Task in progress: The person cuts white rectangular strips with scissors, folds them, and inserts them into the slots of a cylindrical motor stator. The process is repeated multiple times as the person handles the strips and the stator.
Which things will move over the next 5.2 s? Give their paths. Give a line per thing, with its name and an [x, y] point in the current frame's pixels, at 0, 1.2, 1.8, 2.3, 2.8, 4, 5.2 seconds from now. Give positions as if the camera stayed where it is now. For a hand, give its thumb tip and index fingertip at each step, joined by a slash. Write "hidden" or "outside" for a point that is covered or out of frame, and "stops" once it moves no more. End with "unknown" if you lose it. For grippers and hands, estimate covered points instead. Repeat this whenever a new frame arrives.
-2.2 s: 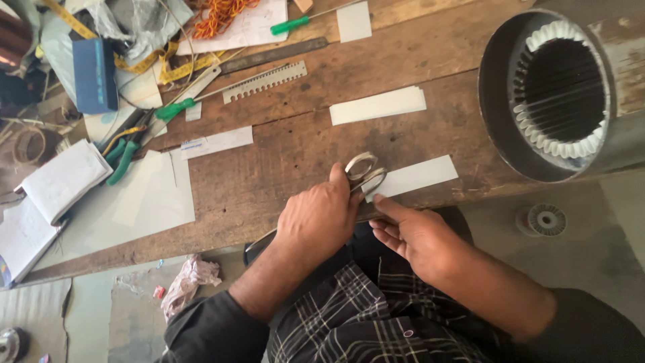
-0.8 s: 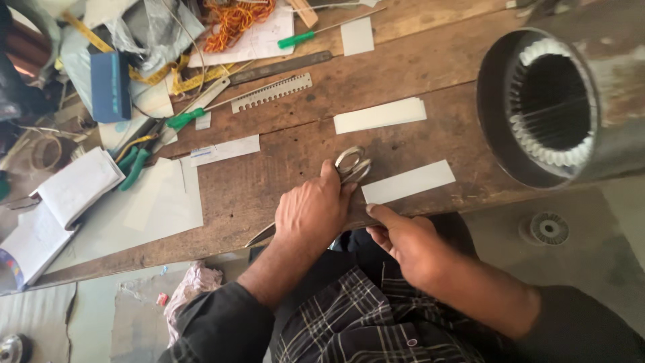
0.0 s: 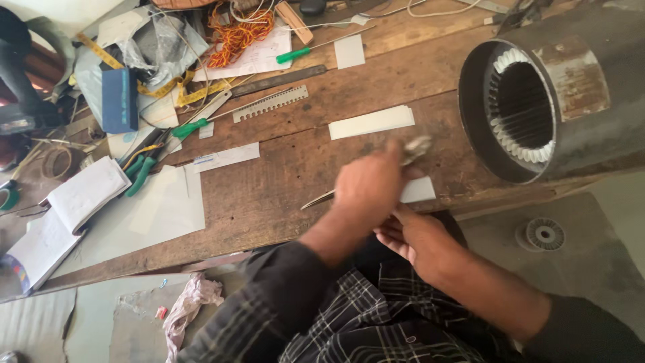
large metal scissors: [371, 173] [308, 210] [301, 192] [289, 209] [356, 196] [349, 180] [268, 167]
white rectangular strip: [401, 191] [392, 191] [390, 192] [373, 199] [377, 213] [374, 218] [393, 222]
left hand: [408, 168]/[385, 160] [341, 192]/[324, 181] [337, 185]/[317, 168] [338, 203]/[300, 185] [389, 194]/[368, 188] [385, 176]/[367, 169] [393, 215]/[393, 209]
right hand: [393, 203]/[385, 214] [363, 209]/[358, 218] [361, 209]/[358, 219] [413, 200]/[408, 210] [412, 200]/[406, 214] [413, 201]/[403, 216] [422, 227]/[415, 230]

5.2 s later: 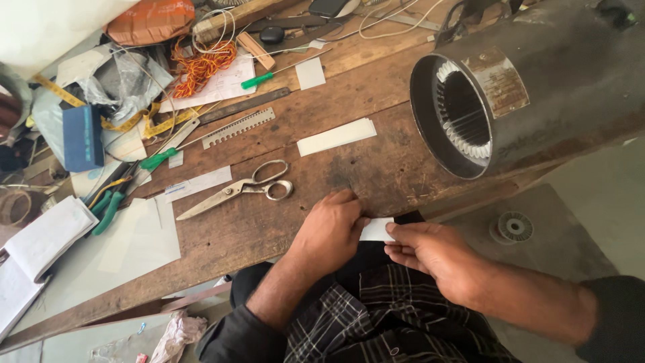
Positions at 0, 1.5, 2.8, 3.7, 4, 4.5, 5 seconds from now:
white rectangular strip: [367, 229] [401, 141] hidden [437, 126] [438, 125] hidden hidden
left hand: [366, 221]/[364, 215] [437, 130]/[437, 124] [429, 137]/[432, 123] [421, 141]/[426, 128] [424, 138]/[427, 129] [429, 136]/[432, 131] [384, 144]/[378, 125]
right hand: [395, 230]/[389, 234] [442, 187]/[438, 190] [438, 190]/[433, 190] stops

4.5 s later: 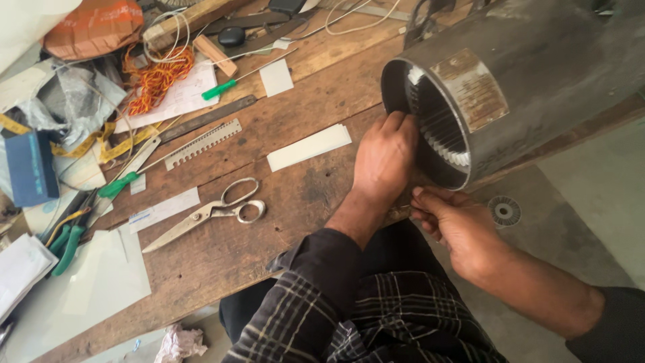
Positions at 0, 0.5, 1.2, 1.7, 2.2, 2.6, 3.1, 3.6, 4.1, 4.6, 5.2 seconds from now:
white rectangular strip: [308, 147] [308, 147] [334, 197] [346, 225] [353, 269] [360, 286] [367, 297] [373, 298] [371, 298] [370, 297] [369, 290]
left hand: [407, 138]/[410, 133] [360, 151]/[351, 131] [348, 244]/[317, 205] [299, 243]/[291, 232] [311, 249]/[310, 244] [321, 260]/[320, 257] [320, 269]/[325, 270] [330, 262]/[328, 262] [326, 264]/[327, 265] [328, 272]/[327, 270] [329, 267]/[324, 266]
right hand: [418, 195]/[414, 196] [419, 194]/[414, 195] [378, 245]/[372, 253] [354, 234]/[348, 241] [340, 229]/[332, 243] [336, 254]/[333, 259] [337, 268]/[336, 270] [336, 265]/[335, 268] [336, 267]/[334, 268] [340, 273]/[342, 271] [339, 265]/[340, 266]

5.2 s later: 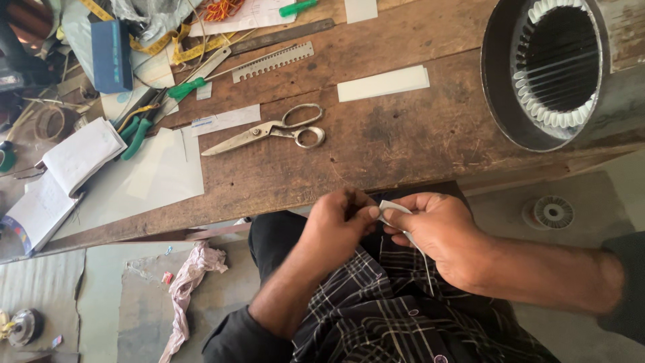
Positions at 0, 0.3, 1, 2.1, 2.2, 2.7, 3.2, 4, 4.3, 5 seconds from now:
white rectangular strip: [414, 240] [413, 237] [412, 232] [406, 230] [408, 221] [377, 168] [401, 209] [413, 224] stops
left hand: [374, 212]/[369, 210] [372, 209]/[367, 208] [372, 201]/[367, 200] [368, 192]/[361, 190] [372, 196]/[370, 195] [325, 187]/[323, 185] [365, 183]/[361, 174] [367, 193]/[370, 198] [371, 191]/[370, 196] [367, 195]/[363, 194]
right hand: [385, 213]/[384, 214] [386, 210]/[385, 211] [387, 200]/[385, 201] [386, 192]/[381, 198] [392, 183]/[386, 188] [413, 145]/[416, 149] [385, 172]/[374, 186] [385, 199]/[381, 200] [384, 198]/[382, 198] [379, 200]/[376, 199]

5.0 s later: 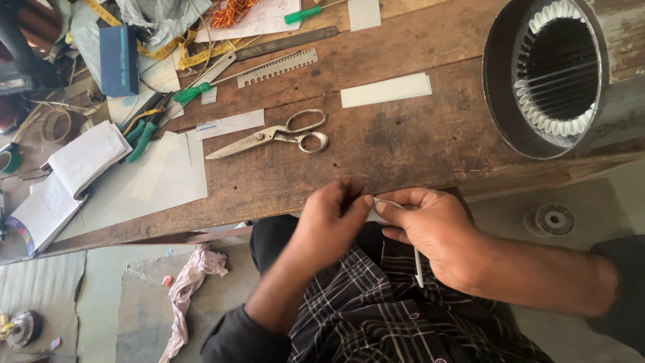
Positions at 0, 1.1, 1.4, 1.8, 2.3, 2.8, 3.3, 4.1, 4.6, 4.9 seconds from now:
large metal scissors: [272, 134] [272, 134] [272, 134] [272, 134] [272, 134] [272, 134] [272, 134] [265, 122] [368, 165] [375, 162]
white rectangular strip: [411, 232] [414, 229] [411, 225] [410, 224] [405, 215] [385, 186] [359, 236] [383, 191] [381, 190] [386, 193]
left hand: [369, 201]/[365, 200] [373, 201]/[366, 198] [368, 199]/[362, 191] [367, 196]/[360, 189] [358, 194]/[352, 187] [338, 181]/[340, 162] [378, 181]/[367, 181] [277, 134]/[258, 107] [399, 156]/[388, 159] [404, 163]/[383, 153]
right hand: [381, 206]/[378, 205] [386, 204]/[384, 203] [385, 200]/[384, 200] [385, 197]/[384, 197] [388, 194]/[385, 196] [409, 186]/[402, 197] [391, 190]/[388, 197] [424, 174]/[414, 188] [420, 169]/[411, 181] [424, 176]/[414, 188]

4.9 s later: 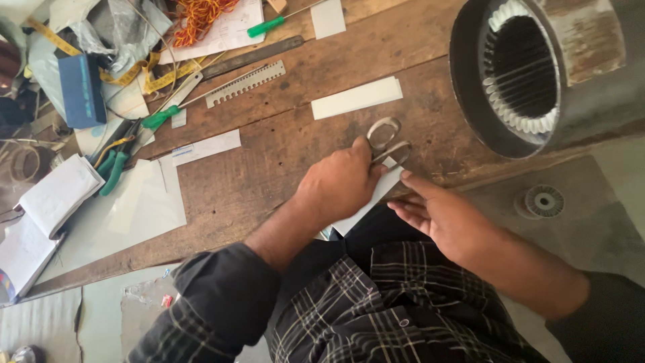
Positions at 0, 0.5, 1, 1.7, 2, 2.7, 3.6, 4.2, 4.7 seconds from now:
large metal scissors: [353, 171] [343, 171] [351, 174] [345, 169] [343, 163] [303, 199] [302, 210] [302, 208] [309, 192]
white rectangular strip: [369, 199] [370, 199] [378, 199] [371, 203] [370, 197] [389, 168] [389, 168] [389, 168] [390, 181]
left hand: [381, 169]/[361, 160] [384, 163]/[358, 154] [387, 164]/[364, 150] [387, 164]/[362, 156] [384, 159]/[359, 144] [337, 183]/[318, 175] [331, 190]/[314, 185] [336, 192]/[314, 183] [349, 184]/[325, 182]
right hand: [405, 178]/[397, 190] [406, 177]/[394, 188] [407, 175]/[397, 187] [406, 180]/[396, 192] [408, 176]/[398, 184] [382, 180]/[373, 189] [354, 199]/[362, 213] [357, 198]/[363, 213] [393, 192]/[394, 205]

